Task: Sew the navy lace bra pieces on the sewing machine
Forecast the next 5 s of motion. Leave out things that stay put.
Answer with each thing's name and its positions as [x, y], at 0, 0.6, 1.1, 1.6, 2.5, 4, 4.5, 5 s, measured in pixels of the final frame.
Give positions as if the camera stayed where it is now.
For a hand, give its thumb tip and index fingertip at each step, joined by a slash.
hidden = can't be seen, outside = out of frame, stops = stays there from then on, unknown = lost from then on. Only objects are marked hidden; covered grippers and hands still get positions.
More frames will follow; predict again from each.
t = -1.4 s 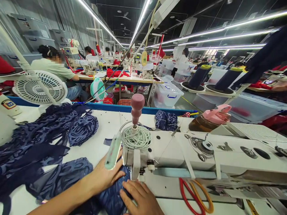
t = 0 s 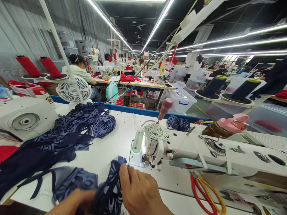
navy lace bra: [101, 190] [113, 163] [119, 149] [121, 147] [121, 144] hidden [107, 180] [141, 210]
left hand: [110, 185]/[115, 169] [112, 166]/[114, 157] [143, 176]/[144, 150] [137, 175]/[143, 170] [134, 169]/[143, 162] unknown

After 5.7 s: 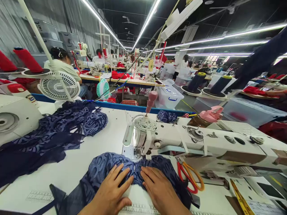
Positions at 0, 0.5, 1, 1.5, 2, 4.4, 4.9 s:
navy lace bra: [132, 173] [132, 172] [134, 174] [133, 174] [129, 173] [121, 181] [123, 182]
left hand: [131, 197]/[134, 176] [144, 209]/[141, 180] [130, 165]/[135, 161] [130, 164]/[134, 164] [140, 202]/[139, 182] [125, 176]/[125, 179] [122, 171]/[125, 172]
right hand: [145, 179]/[139, 171] [137, 161]/[138, 161] [140, 165]/[136, 165] [138, 162]/[135, 165] [134, 164]/[134, 165] [134, 185]/[130, 179] unknown

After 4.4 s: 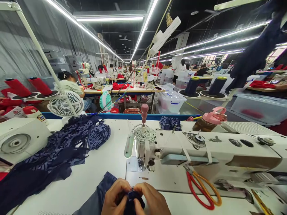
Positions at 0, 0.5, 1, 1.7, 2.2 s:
navy lace bra: [126, 197] [127, 198] [124, 200] [126, 203] [130, 207]
left hand: [129, 191]/[129, 195] [126, 185]/[129, 186] [129, 192]/[130, 184] [129, 195]/[136, 192] [132, 194]/[133, 204]

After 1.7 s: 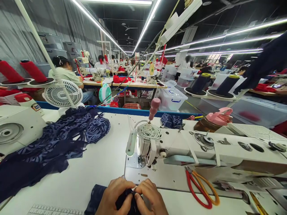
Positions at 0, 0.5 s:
left hand: [129, 192]/[136, 190] [132, 191]/[132, 201]
right hand: [139, 193]/[137, 199] [141, 197]/[141, 205]

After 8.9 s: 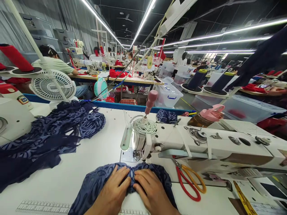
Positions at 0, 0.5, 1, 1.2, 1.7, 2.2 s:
navy lace bra: [131, 180] [130, 176] [130, 176] [130, 174] [131, 174] [134, 174]
left hand: [122, 183]/[131, 177] [125, 182]/[133, 177] [121, 181]/[132, 173] [120, 180]/[132, 171] [118, 182]/[133, 174] [125, 168]/[128, 156]
right hand: [137, 183]/[133, 179] [142, 179]/[131, 171] [138, 182]/[133, 169] [138, 182]/[136, 168] [138, 180]/[134, 165] [152, 166]/[149, 157]

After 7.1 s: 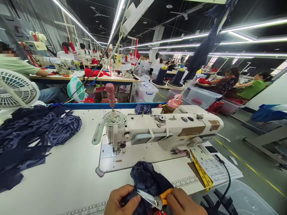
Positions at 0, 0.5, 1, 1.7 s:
navy lace bra: hidden hidden [143, 184] [110, 174]
scissors with red and yellow handles: hidden hidden [164, 190] [157, 155]

